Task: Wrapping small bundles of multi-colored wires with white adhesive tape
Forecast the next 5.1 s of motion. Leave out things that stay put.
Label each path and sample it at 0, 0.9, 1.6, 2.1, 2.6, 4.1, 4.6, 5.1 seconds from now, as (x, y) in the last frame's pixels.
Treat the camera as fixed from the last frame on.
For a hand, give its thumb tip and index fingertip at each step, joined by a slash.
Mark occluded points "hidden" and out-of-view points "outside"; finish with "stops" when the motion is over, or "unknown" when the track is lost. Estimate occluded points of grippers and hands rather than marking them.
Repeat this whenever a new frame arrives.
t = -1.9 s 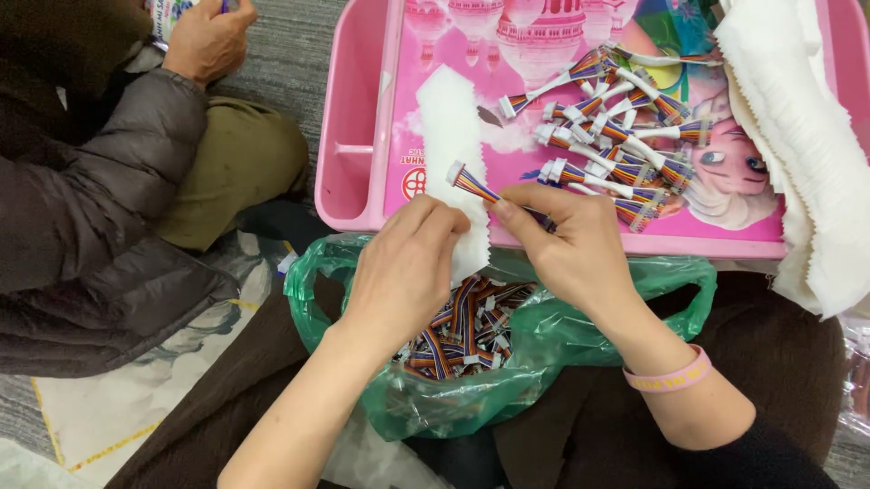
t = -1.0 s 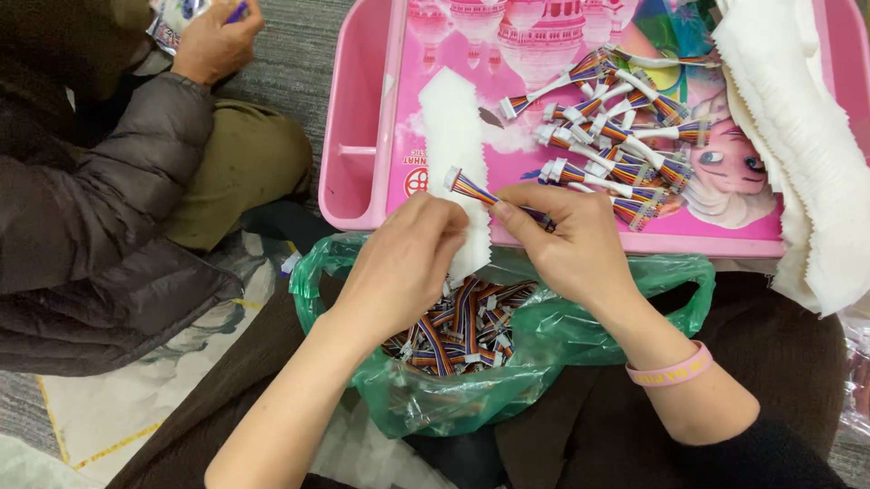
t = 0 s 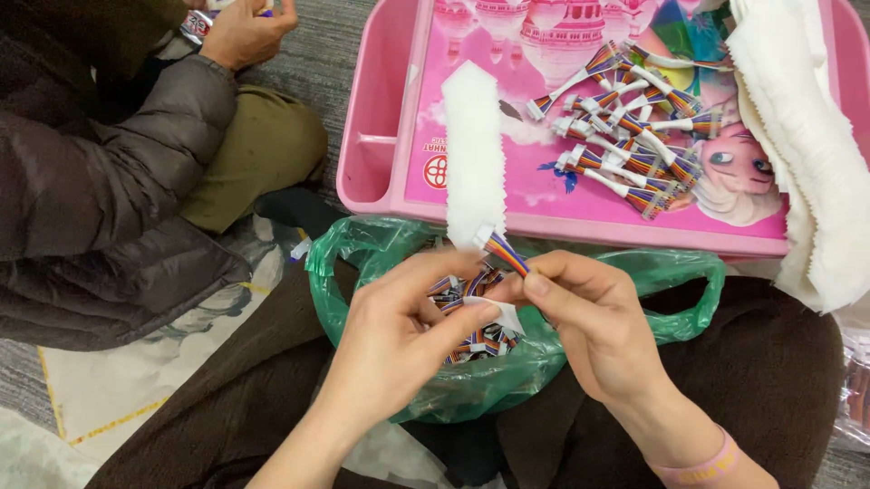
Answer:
multi-colored wire bundle: (525, 272) (490, 279) (486, 322) (505, 343) (503, 336) (494, 308) (613, 165) (613, 165)
piece of white tape: (498, 314) (482, 290) (499, 316) (502, 344) (503, 336) (494, 309) (613, 165) (613, 165)
left hand: (483, 312)/(479, 273) (495, 299)/(473, 298) (487, 339)/(489, 336) (489, 366)/(477, 360) (487, 353)/(487, 342) (479, 309)/(482, 288) (427, 306)/(421, 290) (451, 306)/(459, 265)
right hand: (537, 283)/(514, 282) (515, 316)/(501, 299) (517, 345)/(528, 341) (525, 348)/(511, 345) (522, 348)/(505, 336) (526, 318)/(505, 304) (540, 271)/(525, 255) (476, 335)/(461, 341)

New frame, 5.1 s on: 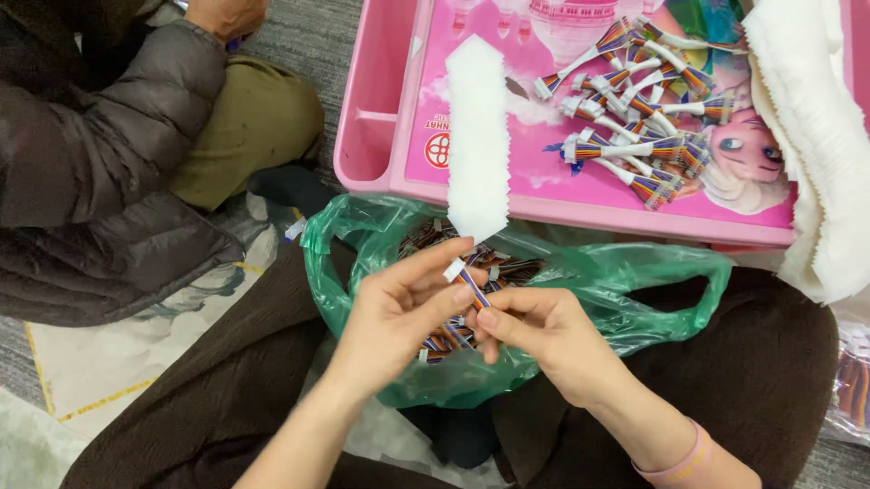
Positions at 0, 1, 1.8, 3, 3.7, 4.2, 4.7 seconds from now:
multi-colored wire bundle: (478, 295) (511, 252) (510, 158) (508, 161) (534, 253) (503, 259) (507, 279)
piece of white tape: hidden hidden hidden (507, 281) (491, 271) (494, 271) (497, 280)
left hand: (461, 292)/(470, 250) (479, 267)/(486, 250) (472, 198)/(490, 198) (489, 307)/(491, 305) (478, 289)/(482, 281) (506, 274)/(492, 277) (482, 246)/(483, 264)
right hand: (484, 322)/(469, 327) (531, 260)/(517, 256) (516, 164)/(503, 162) (517, 166)/(507, 158) (542, 270)/(521, 261) (517, 288)/(492, 268) (525, 307)/(529, 296)

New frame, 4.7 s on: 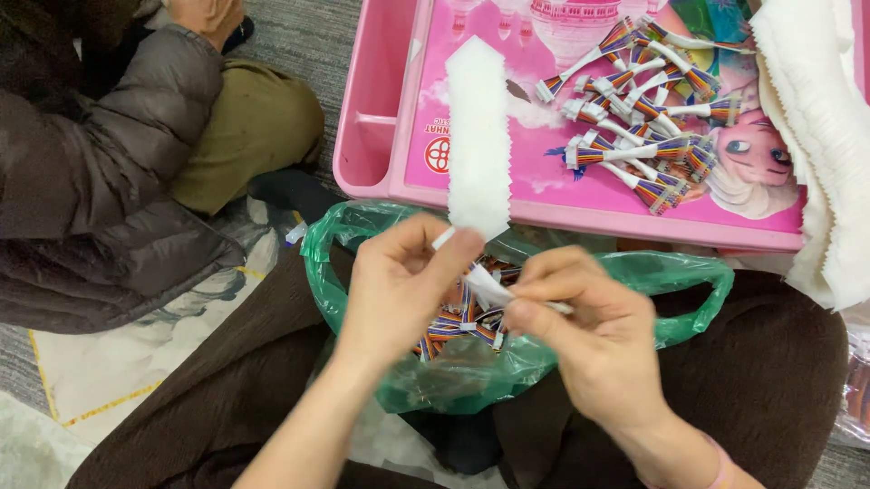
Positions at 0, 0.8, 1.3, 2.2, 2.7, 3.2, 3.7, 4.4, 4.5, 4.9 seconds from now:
multi-colored wire bundle: (498, 285) (494, 342) (497, 339) (517, 276) (610, 155) stops
piece of white tape: (488, 287) (496, 342) (495, 339) (517, 276) (610, 155) stops
left hand: (473, 253)/(474, 271) (494, 373)/(487, 357) (481, 339)/(473, 333) (477, 313)/(473, 264) (425, 301)/(411, 292) (464, 290)/(470, 254) (464, 296)/(460, 229) (454, 301)/(464, 266) (452, 298)/(458, 266) (445, 280)/(447, 269)
right hand: (517, 314)/(520, 302) (520, 352)/(512, 344) (514, 344)/(501, 336) (573, 274)/(548, 258) (541, 270)/(530, 255) (492, 313)/(478, 318) (499, 315)/(480, 341) (514, 328)/(492, 327) (512, 333)/(492, 327) (512, 337)/(492, 332)

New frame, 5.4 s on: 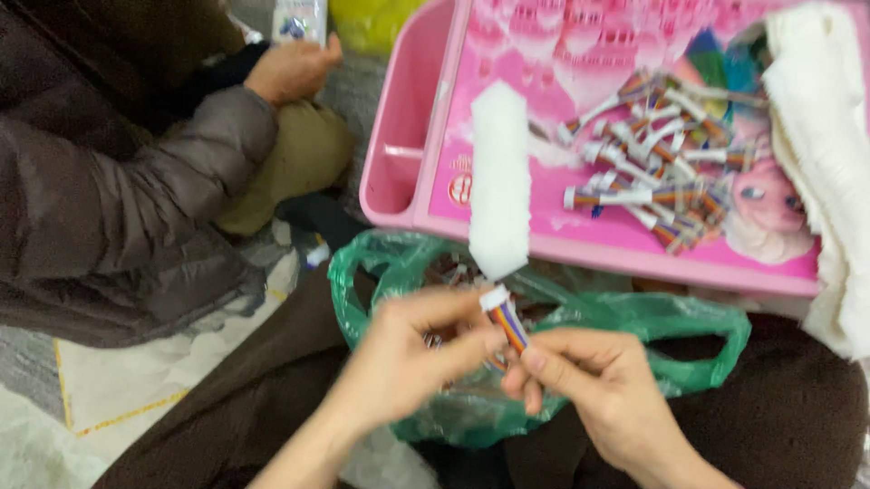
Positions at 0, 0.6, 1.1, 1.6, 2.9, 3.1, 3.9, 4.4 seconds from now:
multi-colored wire bundle: (515, 331) (510, 311) (523, 212) (531, 216) (517, 305) (504, 312) (520, 318) (519, 358)
piece of white tape: hidden hidden hidden hidden (497, 337) (497, 330) (514, 317) (513, 356)
left hand: (492, 346)/(489, 346) (497, 322)/(499, 308) (490, 237)/(500, 231) (488, 241)/(494, 235) (498, 340)/(489, 333) (506, 331)/(489, 328) (463, 308)/(475, 320) (497, 381)/(501, 372)
right hand: (530, 363)/(506, 368) (535, 330)/(517, 325) (528, 223)/(516, 221) (529, 218)/(517, 220) (528, 327)/(512, 307) (517, 336)/(500, 310) (536, 350)/(537, 336) (529, 377)/(534, 353)

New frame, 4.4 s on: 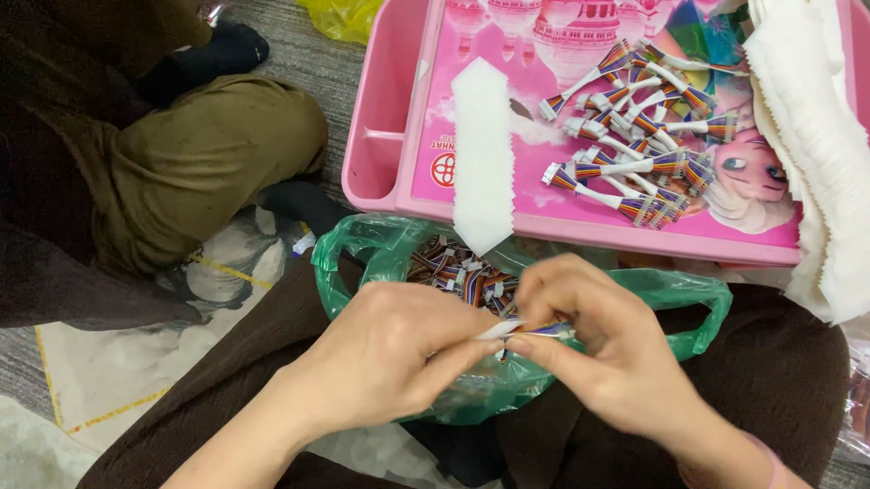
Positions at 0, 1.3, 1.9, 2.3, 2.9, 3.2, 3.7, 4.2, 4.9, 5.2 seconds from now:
multi-colored wire bundle: hidden hidden hidden (466, 317) (491, 336) (486, 329) (543, 203) stops
left hand: (484, 352)/(488, 344) (495, 332)/(475, 336) (451, 323)/(427, 321) (443, 314)/(450, 288) (491, 353)/(496, 344) (488, 340)/(486, 340) (469, 207)/(475, 203) (468, 207)/(480, 210) (481, 308)/(485, 308) (482, 229)/(471, 217)
right hand: (517, 350)/(521, 325) (509, 347)/(498, 323) (554, 279)/(525, 246) (475, 333)/(454, 336) (506, 357)/(484, 383) (500, 352)/(473, 355) (546, 222)/(529, 217) stops

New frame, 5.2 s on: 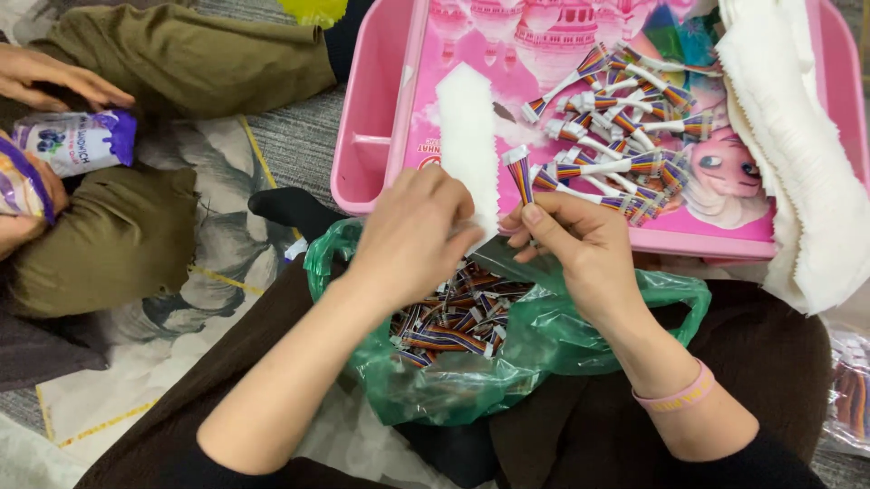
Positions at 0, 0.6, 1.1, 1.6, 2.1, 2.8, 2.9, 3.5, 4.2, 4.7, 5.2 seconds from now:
multi-colored wire bundle: (527, 201) (518, 246) (512, 258) (489, 273) (471, 272) (467, 324) (467, 324) (474, 336) (471, 329) (616, 76) (673, 128)
multi-colored wire bundle: hidden hidden hidden hidden hidden hidden hidden hidden hidden (453, 285) (480, 315)
piece of white tape: hidden (467, 289) (475, 294) (484, 294) (466, 280) (471, 308) (471, 316) (477, 335) (467, 327) (573, 225) (673, 128)
left hand: (471, 227)/(460, 215) (467, 298)/(439, 270) (472, 305)/(455, 238) (489, 300)/(476, 307) (476, 286)/(461, 297) (471, 345)/(485, 325) (469, 338)/(479, 332) (465, 349)/(462, 344) (465, 326)/(456, 322) (456, 324)/(452, 313) (471, 328)/(471, 331)
right hand: (529, 213)/(513, 213) (532, 258)/(511, 263) (524, 268)/(503, 274) (504, 294)/(479, 275) (501, 299)/(477, 278) (509, 341)/(494, 330) (506, 343)/(494, 333) (499, 348)/(491, 334) (483, 345)/(473, 319) (593, 146)/(593, 98) (497, 328)/(482, 310)

